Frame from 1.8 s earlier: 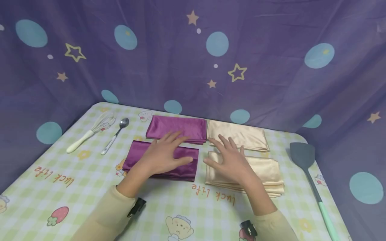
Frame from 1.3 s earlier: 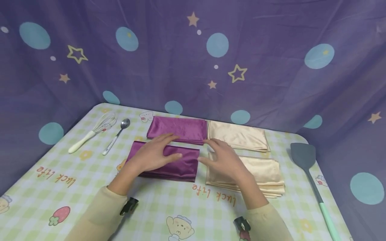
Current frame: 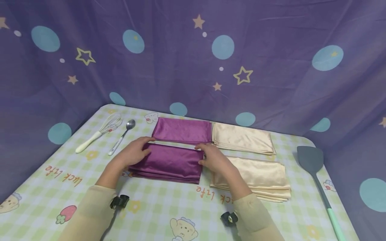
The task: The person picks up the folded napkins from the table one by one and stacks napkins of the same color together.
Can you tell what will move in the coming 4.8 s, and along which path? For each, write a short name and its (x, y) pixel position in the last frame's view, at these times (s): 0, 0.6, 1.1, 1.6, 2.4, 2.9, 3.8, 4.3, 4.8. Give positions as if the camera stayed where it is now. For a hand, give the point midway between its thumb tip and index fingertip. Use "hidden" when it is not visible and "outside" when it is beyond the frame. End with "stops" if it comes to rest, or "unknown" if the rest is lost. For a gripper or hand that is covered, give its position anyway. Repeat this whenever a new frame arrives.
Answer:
folded purple satin napkin: (167, 163) (168, 165) (168, 165) (167, 163) (173, 154) (178, 148) (182, 137) (182, 135) (182, 134)
left hand: (149, 144) (141, 148) (140, 150) (141, 145) (144, 136) (148, 130) (153, 123) (155, 120) (155, 119)
right hand: (192, 156) (195, 161) (195, 156) (195, 152) (201, 142) (205, 137) (208, 129) stops

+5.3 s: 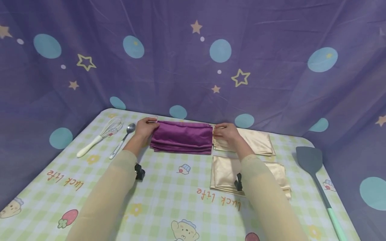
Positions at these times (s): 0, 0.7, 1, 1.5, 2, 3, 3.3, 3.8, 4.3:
left hand: (153, 122) (161, 125) (171, 131) (183, 141) (197, 150) (211, 157) (213, 160) stops
right hand: (210, 129) (228, 131) (239, 133) (252, 140) (267, 147) (272, 162) (274, 167) stops

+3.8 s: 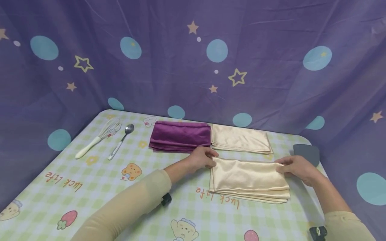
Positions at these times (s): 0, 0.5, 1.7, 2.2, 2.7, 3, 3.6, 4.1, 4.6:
folded cream satin napkin: (249, 179) (249, 179) (246, 167) (245, 158) (244, 151) (245, 147) (244, 143) stops
left hand: (213, 161) (214, 161) (214, 146) (213, 140) (212, 134) (212, 131) (212, 127) (211, 125) (210, 124)
right hand: (271, 166) (270, 165) (270, 155) (269, 148) (267, 141) (267, 137) (266, 132) (264, 130) (263, 130)

